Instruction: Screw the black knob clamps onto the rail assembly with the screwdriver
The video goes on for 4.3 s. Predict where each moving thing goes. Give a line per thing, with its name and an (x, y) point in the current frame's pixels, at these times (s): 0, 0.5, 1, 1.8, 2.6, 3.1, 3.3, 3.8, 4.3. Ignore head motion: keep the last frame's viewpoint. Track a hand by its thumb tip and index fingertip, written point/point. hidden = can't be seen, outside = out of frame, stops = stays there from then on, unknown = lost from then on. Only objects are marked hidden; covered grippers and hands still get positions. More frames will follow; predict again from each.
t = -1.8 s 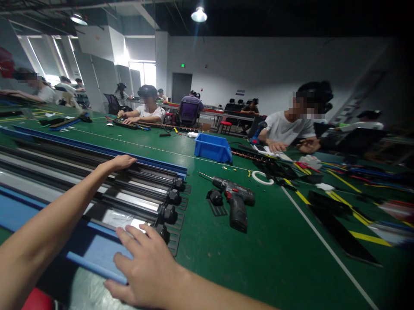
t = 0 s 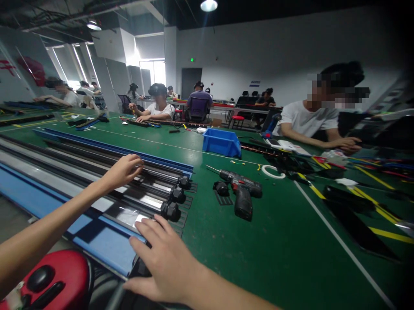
left hand: (143, 169)/(145, 167) (115, 253)/(116, 262) (114, 249)/(115, 261) (115, 248)/(113, 261) (117, 247)/(115, 259) (117, 248)/(112, 262) stops
right hand: (121, 291)/(131, 241) (143, 287)/(156, 263) (139, 282)/(152, 262) (135, 288)/(152, 261) (136, 284)/(151, 262) (134, 284)/(149, 260) (136, 282)/(150, 260) (134, 282)/(149, 259) (132, 285)/(150, 259)

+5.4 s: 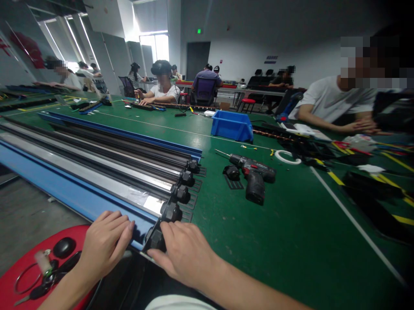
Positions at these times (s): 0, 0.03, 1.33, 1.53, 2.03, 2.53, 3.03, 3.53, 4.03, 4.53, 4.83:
left hand: (131, 227)/(127, 239) (131, 227)/(127, 239) (150, 209)/(147, 216) (155, 210)/(151, 217) (155, 210)/(152, 218) (159, 182)/(155, 188) (183, 145)/(181, 144) (189, 154)/(176, 159) (188, 158)/(178, 165) stops
right hand: (151, 254)/(163, 237) (151, 254)/(163, 237) (169, 222)/(179, 212) (168, 221)/(178, 212) (167, 222)/(174, 209) (186, 197)/(191, 193) (206, 173)/(204, 169) (195, 170)/(196, 161) stops

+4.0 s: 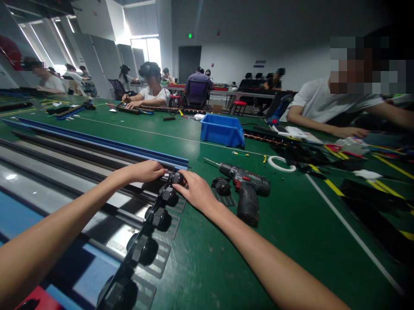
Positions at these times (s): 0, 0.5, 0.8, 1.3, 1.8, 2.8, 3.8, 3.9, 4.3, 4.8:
black knob clamp with slotted plate: (223, 189) (223, 189) (223, 189) (214, 182) (207, 175) (188, 171) stops
left hand: (168, 172)/(158, 180) (168, 172)/(160, 179) (168, 171)/(161, 179) (165, 157)/(163, 161) (164, 161)/(159, 167) (164, 160)/(156, 168) (165, 162)/(160, 168) stops
right hand: (175, 186)/(177, 174) (174, 186)/(177, 173) (174, 186)/(177, 173) (208, 175)/(214, 172) (207, 174)/(210, 166) (194, 183)/(191, 166) (200, 174)/(196, 158) (205, 166)/(200, 152) (284, 168)/(282, 166) unknown

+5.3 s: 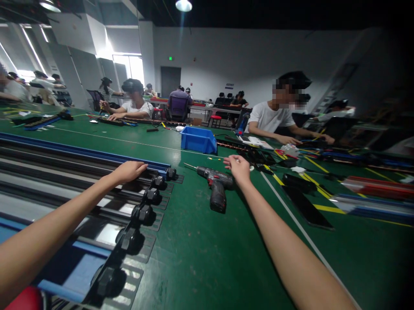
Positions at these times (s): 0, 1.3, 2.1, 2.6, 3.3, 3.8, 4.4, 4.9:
right hand: (230, 157)/(228, 157) (184, 163)/(180, 160) (184, 164)/(180, 161) (184, 164)/(181, 160) (185, 164)/(181, 161) (185, 163)/(181, 161) (212, 174)/(221, 182) (214, 186)/(219, 193)

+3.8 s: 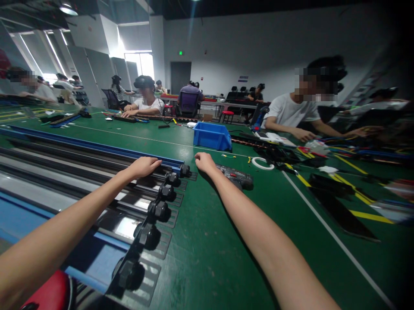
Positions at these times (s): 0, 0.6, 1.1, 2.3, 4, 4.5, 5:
black and red cordless screwdriver: (235, 178) (235, 178) (237, 182) (248, 176) (239, 171) stops
right hand: (198, 160)/(194, 158) (230, 172)/(239, 181) (231, 185)/(236, 193) (256, 164)/(237, 171) (234, 164)/(225, 176) stops

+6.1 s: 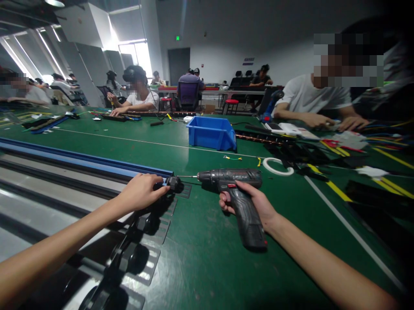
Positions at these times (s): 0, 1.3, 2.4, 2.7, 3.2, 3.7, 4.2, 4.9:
black and red cordless screwdriver: (238, 191) (234, 191) (241, 200) (238, 202) (232, 209) (221, 212) (221, 201) (221, 201)
left hand: (169, 187)/(160, 191) (168, 188)/(160, 189) (161, 183)/(157, 189) (159, 185)/(154, 189) stops
right hand: (233, 182)/(226, 194) (226, 186)/(224, 196) (239, 189)/(230, 192) (243, 192)/(229, 194) (228, 212)/(225, 206) (220, 230)/(229, 242) (259, 194)/(257, 186) (231, 173)/(231, 172)

